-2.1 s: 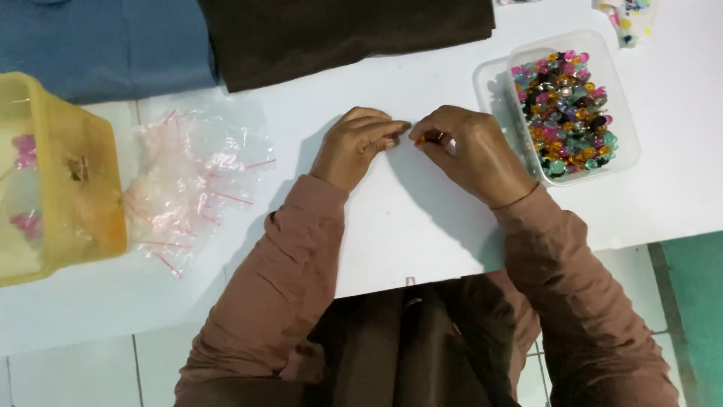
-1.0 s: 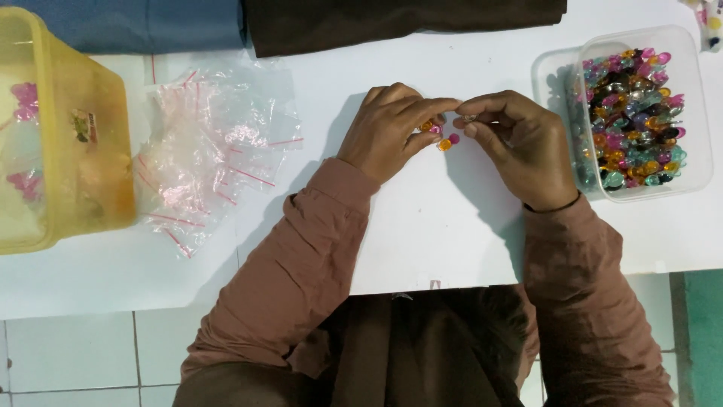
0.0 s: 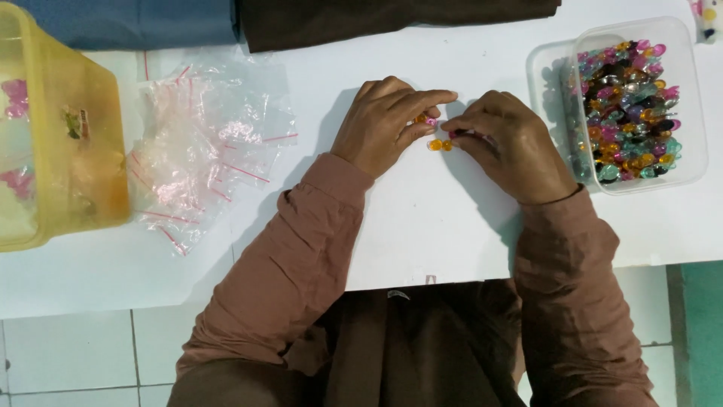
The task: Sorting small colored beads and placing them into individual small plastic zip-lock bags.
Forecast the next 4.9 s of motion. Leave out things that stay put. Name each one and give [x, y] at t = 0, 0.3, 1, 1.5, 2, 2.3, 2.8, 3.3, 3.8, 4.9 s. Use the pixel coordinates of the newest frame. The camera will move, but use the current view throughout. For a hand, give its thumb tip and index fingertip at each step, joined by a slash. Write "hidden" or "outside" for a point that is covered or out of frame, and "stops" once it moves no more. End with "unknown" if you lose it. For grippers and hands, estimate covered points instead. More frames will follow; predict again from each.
small cluster of orange beads: [439, 145] [439, 145] [439, 145] [439, 145] [439, 145] [439, 145] [439, 145] [439, 145] [429, 128] [428, 127]
left hand: [431, 123]/[451, 99] [439, 122]/[455, 93] [580, 133]/[598, 152] [579, 126]/[588, 137] [629, 139]/[666, 122] [620, 132]/[661, 119] [407, 119]/[426, 108] [419, 151]/[425, 84] [416, 134]/[423, 105] [566, 206]/[609, 181]
right hand: [453, 140]/[444, 123] [461, 138]/[459, 131] [681, 162]/[668, 151] [644, 163]/[633, 148] [671, 156]/[680, 136] [670, 154]/[680, 137] [463, 128]/[456, 126] [452, 115]/[438, 107] [442, 126]/[426, 110] [644, 137]/[654, 121]

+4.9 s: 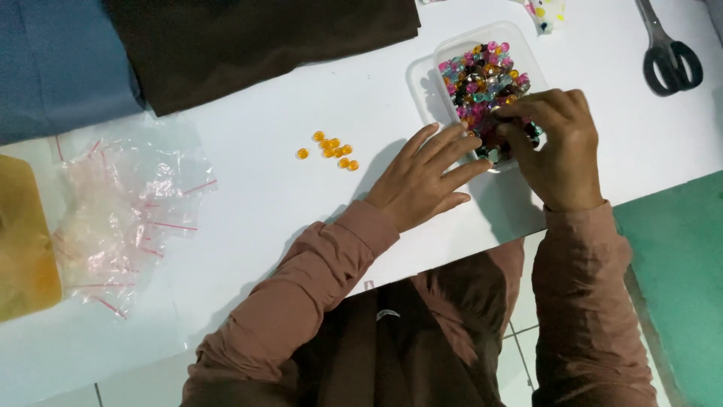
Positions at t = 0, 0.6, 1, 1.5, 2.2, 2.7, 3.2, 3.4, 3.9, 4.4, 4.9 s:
small cluster of orange beads: [332, 149] [345, 157] [313, 150] [313, 150] [306, 152] [301, 154] [302, 154] [296, 153] [297, 151] [312, 144] [313, 145]
left hand: [468, 192]/[486, 163] [352, 171]/[350, 140] [324, 169]/[317, 132] [320, 167]/[315, 123] [318, 163]/[312, 125] [317, 165]/[309, 121] [311, 163]/[309, 123] [307, 163]/[310, 121] [308, 162]/[312, 123] [298, 156]/[307, 122] [296, 152]/[301, 120]
right hand: [503, 122]/[502, 108] [381, 159]/[378, 149] [323, 155]/[314, 144] [325, 146]/[323, 135] [324, 143]/[316, 133] [319, 150]/[312, 151] [329, 141]/[320, 138] [316, 156]/[309, 149] [319, 156]/[313, 153] [342, 126]/[325, 123] [338, 131]/[321, 122]

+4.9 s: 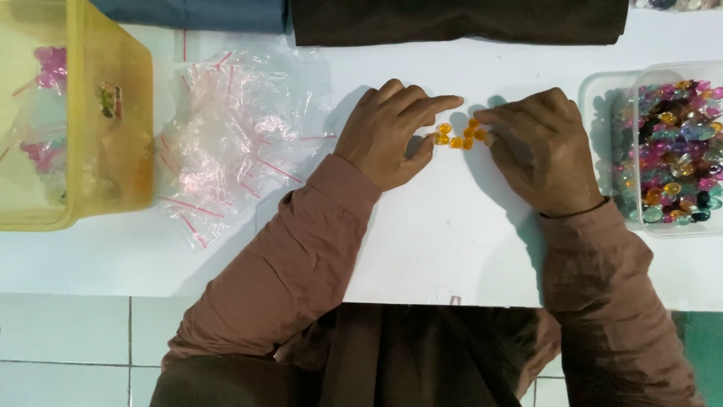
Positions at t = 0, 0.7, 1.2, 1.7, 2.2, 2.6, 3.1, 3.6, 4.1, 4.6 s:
small cluster of orange beads: [460, 136] [459, 136] [450, 135] [453, 137] [458, 139] [458, 137] [457, 138] [455, 138] [444, 136] [458, 133]
left hand: [430, 134]/[457, 103] [433, 142]/[459, 109] [437, 144]/[463, 109] [438, 142]/[463, 109] [442, 152]/[467, 112] [443, 147]/[464, 111] [442, 147]/[464, 111] [442, 147]/[462, 110] [443, 143]/[463, 109] [437, 145]/[457, 107]
right hand: [491, 128]/[480, 113] [472, 149]/[481, 114] [459, 152]/[461, 133] [458, 153]/[460, 120] [462, 149]/[468, 120] [462, 147]/[469, 121] [472, 143]/[472, 123] [467, 146]/[473, 126] [468, 148]/[463, 132] [476, 147]/[484, 108]

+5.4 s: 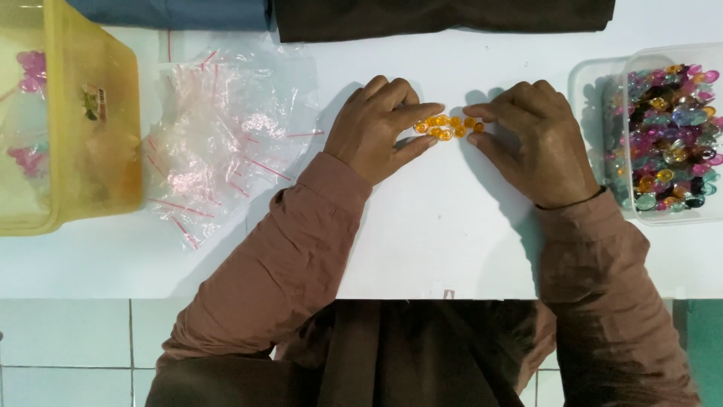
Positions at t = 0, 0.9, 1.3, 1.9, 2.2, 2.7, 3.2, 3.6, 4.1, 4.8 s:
small cluster of orange beads: [447, 125] [446, 127] [442, 127] [440, 128] [435, 129] [433, 127] [431, 129] [427, 127] [421, 128] [462, 116]
left hand: [429, 138]/[440, 109] [427, 138]/[438, 107] [428, 139]/[439, 106] [427, 139]/[439, 106] [429, 140]/[440, 104] [429, 137]/[440, 106] [427, 137]/[441, 100] [423, 141]/[445, 96] [416, 139]/[442, 80] [394, 121]/[435, 80]
right hand: [472, 133]/[470, 106] [469, 134]/[469, 110] [476, 124]/[477, 113] [487, 118]/[484, 106] [451, 135]/[450, 121] [461, 123]/[455, 120] [442, 131]/[439, 119] [441, 130]/[438, 122] [431, 130]/[426, 123] [433, 156]/[428, 159]

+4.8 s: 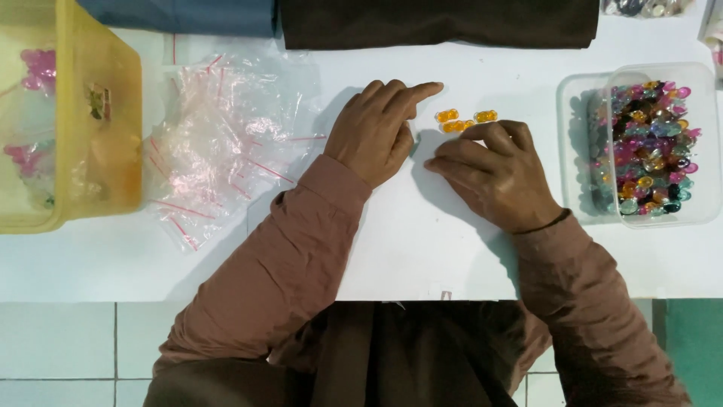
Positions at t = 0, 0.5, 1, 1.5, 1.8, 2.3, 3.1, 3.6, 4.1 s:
left hand: [396, 125]/[438, 86] [418, 132]/[443, 95] [422, 134]/[450, 106] [533, 212]/[576, 175] [582, 234]/[635, 212] [567, 238]/[633, 214] [558, 234]/[630, 215] [538, 252]/[614, 233] [267, 182]/[237, 133]
right hand: [434, 159]/[429, 162] [511, 122]/[503, 113] [509, 125]/[504, 114] [620, 143]/[625, 127] [701, 214]/[659, 203] [654, 144]/[649, 125] [682, 164]/[688, 144] [678, 168]/[689, 150] [382, 178]/[371, 156]

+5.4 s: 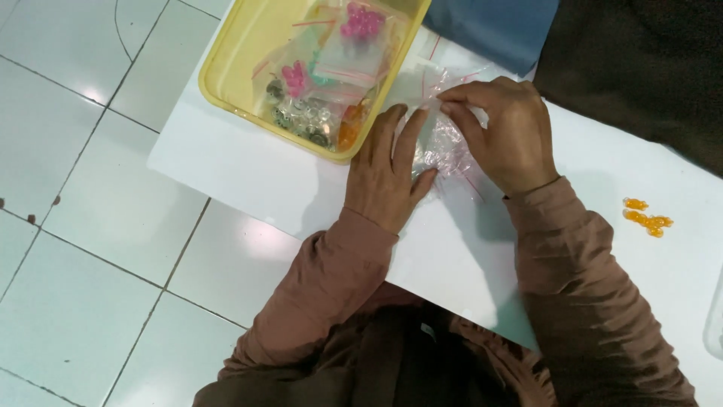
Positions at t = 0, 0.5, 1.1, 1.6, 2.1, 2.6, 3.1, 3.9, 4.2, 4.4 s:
small clear zip-lock bag: [438, 113] [467, 133] [673, 174] [675, 180] [665, 192] [644, 198] [636, 202] [623, 199] [638, 192] [639, 193]
left hand: [436, 165]/[421, 111] [448, 163]/[462, 128] [709, 158]/[684, 142] [689, 178]/[692, 142] [680, 199]/[674, 193] [658, 228]/[671, 195] [643, 232]/[680, 187] [608, 203]/[658, 177] [626, 195]/[677, 171] [637, 198]/[675, 177]
right hand: [446, 103]/[443, 98] [488, 131]/[497, 112] [640, 215]/[683, 174] [679, 195]/[699, 178] [670, 199]/[701, 190] [656, 206]/[671, 211] [658, 209]/[667, 212] [648, 210]/[648, 194] [645, 213]/[648, 199] [648, 216]/[654, 205]

